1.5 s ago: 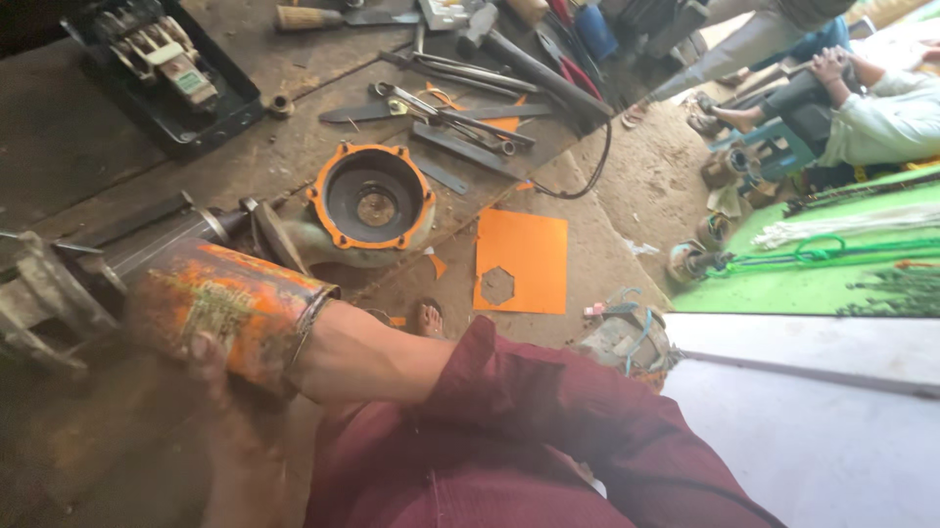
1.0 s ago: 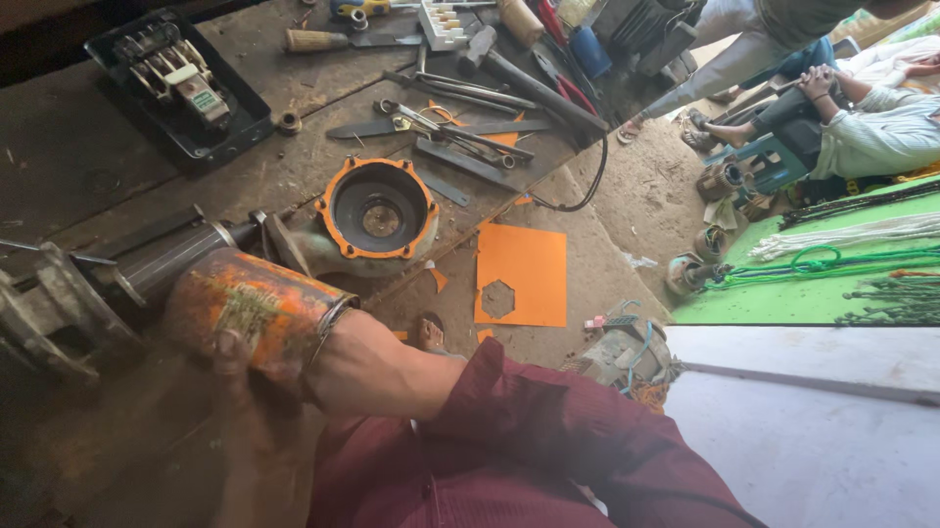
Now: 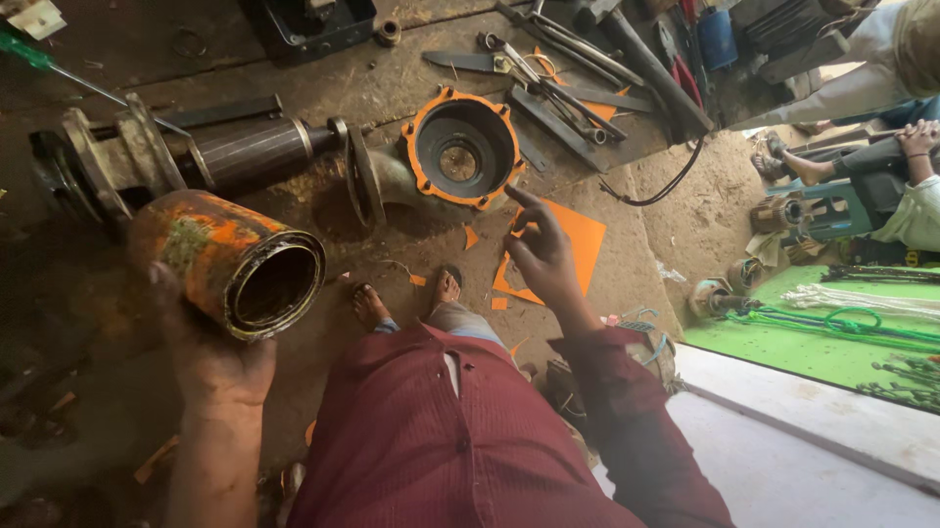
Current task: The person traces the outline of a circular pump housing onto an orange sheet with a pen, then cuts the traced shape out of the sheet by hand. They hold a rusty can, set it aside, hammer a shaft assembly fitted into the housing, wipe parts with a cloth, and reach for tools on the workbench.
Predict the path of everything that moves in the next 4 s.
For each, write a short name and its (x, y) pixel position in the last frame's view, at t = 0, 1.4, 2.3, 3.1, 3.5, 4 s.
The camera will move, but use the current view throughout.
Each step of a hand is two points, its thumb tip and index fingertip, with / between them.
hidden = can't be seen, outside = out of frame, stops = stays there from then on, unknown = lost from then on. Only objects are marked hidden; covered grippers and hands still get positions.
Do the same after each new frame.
rusty orange can: (228, 261) (302, 259) (344, 225) (338, 174) (379, 175) (379, 212)
left hand: (148, 272)/(201, 228) (232, 258)/(281, 226) (366, 273)/(339, 223) (309, 193)/(319, 159) (362, 198)/(363, 179) (344, 214)/(344, 190)
right hand: (507, 241)/(514, 228) (541, 210)/(538, 192) (516, 230)/(512, 197) (363, 266)/(345, 234) (362, 267)/(342, 243) (357, 288)/(332, 238)

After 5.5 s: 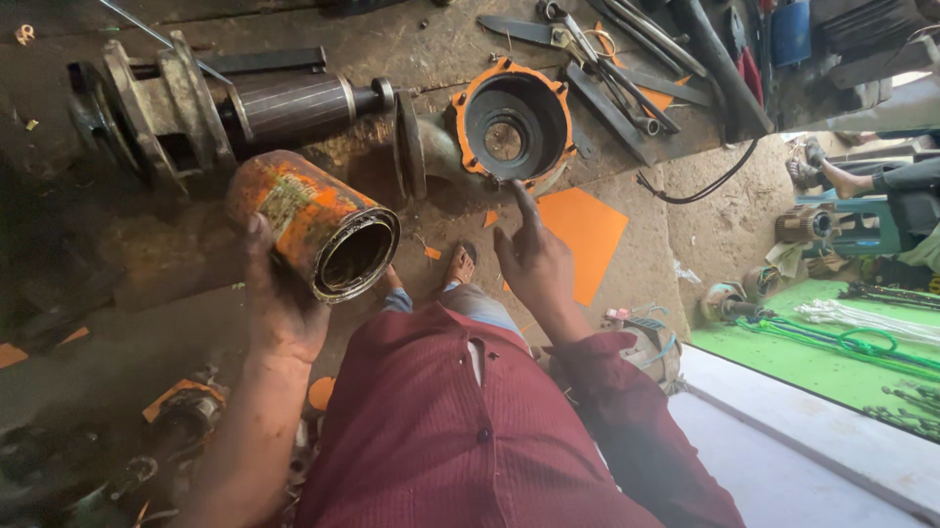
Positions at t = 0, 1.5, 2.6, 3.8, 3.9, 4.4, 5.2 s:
rusty orange can: (311, 224) (332, 226) (396, 228) (445, 259) (442, 255) (397, 252) (383, 224)
left hand: (253, 226)/(289, 194) (272, 222)/(306, 194) (346, 235)/(362, 198) (410, 282)/(413, 234) (406, 281)/(407, 232) (352, 273)/(363, 230) (331, 243)/(351, 204)
right hand: (495, 236)/(517, 182) (542, 223)/(548, 180) (576, 167)/(558, 113) (572, 86)/(553, 55) (560, 84)/(539, 55) (582, 54)/(551, 47) (501, 117)/(480, 84)

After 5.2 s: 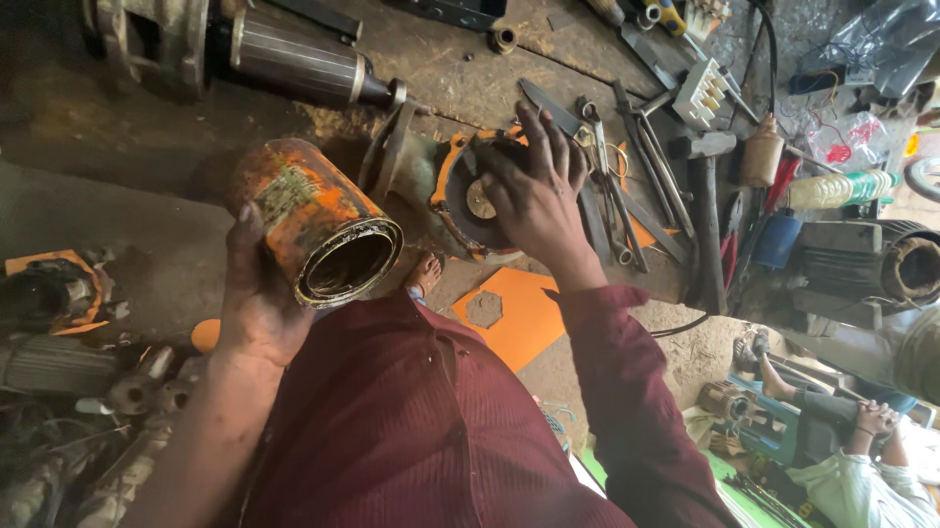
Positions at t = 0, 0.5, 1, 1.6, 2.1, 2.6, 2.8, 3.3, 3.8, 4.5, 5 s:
rusty orange can: (316, 220) (320, 217) (321, 215) (316, 225) (310, 237) (313, 242) (320, 239) (331, 225) (351, 217) (339, 231) (359, 252)
left hand: (244, 212)/(298, 184) (248, 204)/(297, 180) (254, 205)/(299, 178) (250, 215)/(302, 190) (242, 229)/(296, 199) (247, 233)/(298, 202) (250, 227)/(297, 200) (261, 207)/(314, 183) (282, 196)/(338, 173) (264, 215)/(333, 199) (295, 242)/(349, 211)
right hand: (489, 182)/(485, 142) (488, 191)/(486, 159) (480, 198)/(471, 167) (479, 214)/(452, 187) (488, 210)/(459, 172) (508, 173)/(493, 137) (501, 179)/(490, 126) (513, 190)/(530, 136) (519, 196)/(545, 155) (566, 218)/(571, 177) (518, 193)/(530, 159)

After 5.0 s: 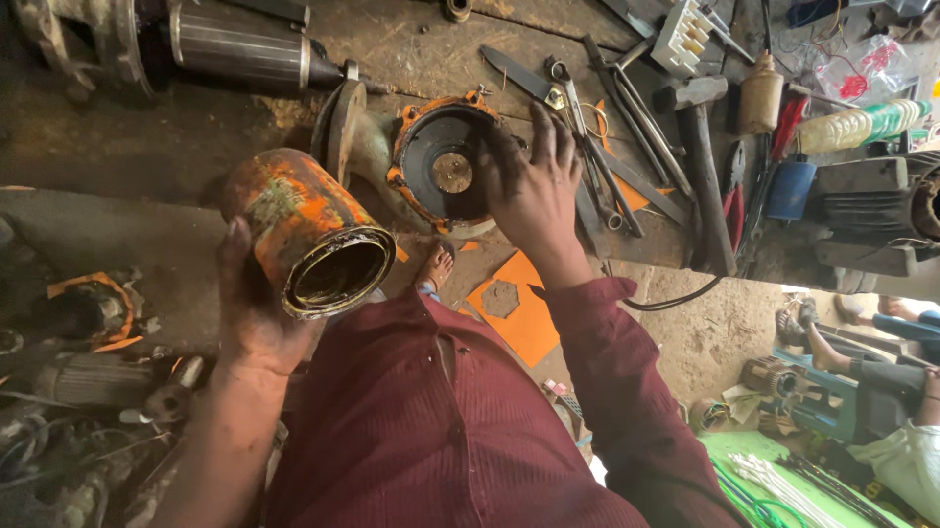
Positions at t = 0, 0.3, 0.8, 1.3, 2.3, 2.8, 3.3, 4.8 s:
rusty orange can: (308, 232) (308, 246) (306, 252) (311, 265) (301, 295) (326, 286) (315, 291) (218, 198)
left hand: (231, 223)/(298, 192) (232, 237)/(307, 210) (230, 250)/(297, 212) (236, 264)/(293, 224) (228, 306)/(289, 251) (254, 291)/(301, 246) (240, 296)/(294, 249) (123, 171)/(220, 153)
right hand: (483, 162)/(491, 124) (478, 171)/(491, 129) (521, 188)/(532, 141) (545, 191)/(530, 156) (555, 185)/(537, 153) (547, 175)/(536, 145) (544, 220)/(518, 191) (390, 249)/(397, 190)

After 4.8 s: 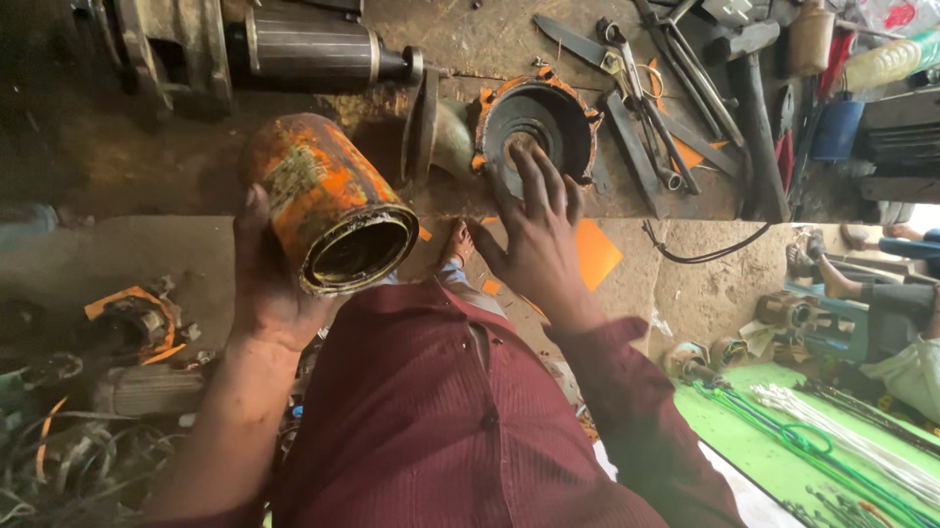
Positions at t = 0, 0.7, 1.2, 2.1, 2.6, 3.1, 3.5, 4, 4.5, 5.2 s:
rusty orange can: (329, 202) (328, 199) (319, 205) (11, 149) outside outside outside stops
left hand: (247, 187)/(315, 157) (238, 178)/(310, 159) (226, 182)/(301, 157) outside outside outside (97, 199)/(154, 199) (199, 207)/(237, 207) (268, 242)/(292, 234) (316, 306)/(328, 289)
right hand: (475, 233)/(482, 173) (450, 191)/(486, 142) (473, 217)/(498, 175) (513, 177)/(529, 141) (481, 150)/(493, 104) (464, 158)/(489, 114) (485, 148)/(503, 109) (620, 182)/(610, 129) (607, 180)/(593, 142) (615, 186)/(621, 141)

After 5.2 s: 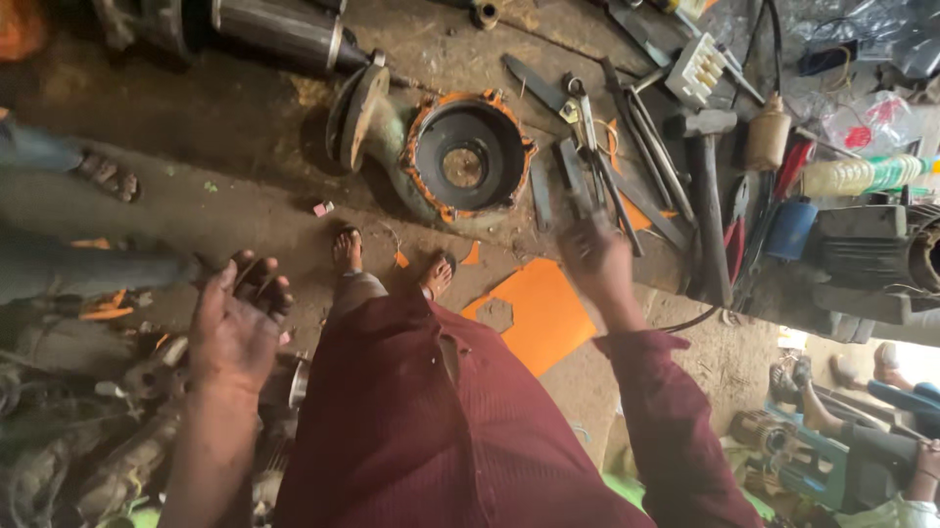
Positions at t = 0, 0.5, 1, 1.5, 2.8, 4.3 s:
left hand: (223, 270)/(244, 259) (229, 271)/(244, 258) (195, 273)/(212, 252) (269, 49)/outside unknown
right hand: (554, 229)/(566, 187) (543, 116)/(490, 81) (566, 124)/(548, 95) (574, 221)/(602, 186) (568, 244)/(641, 177) (679, 274)/(685, 249)

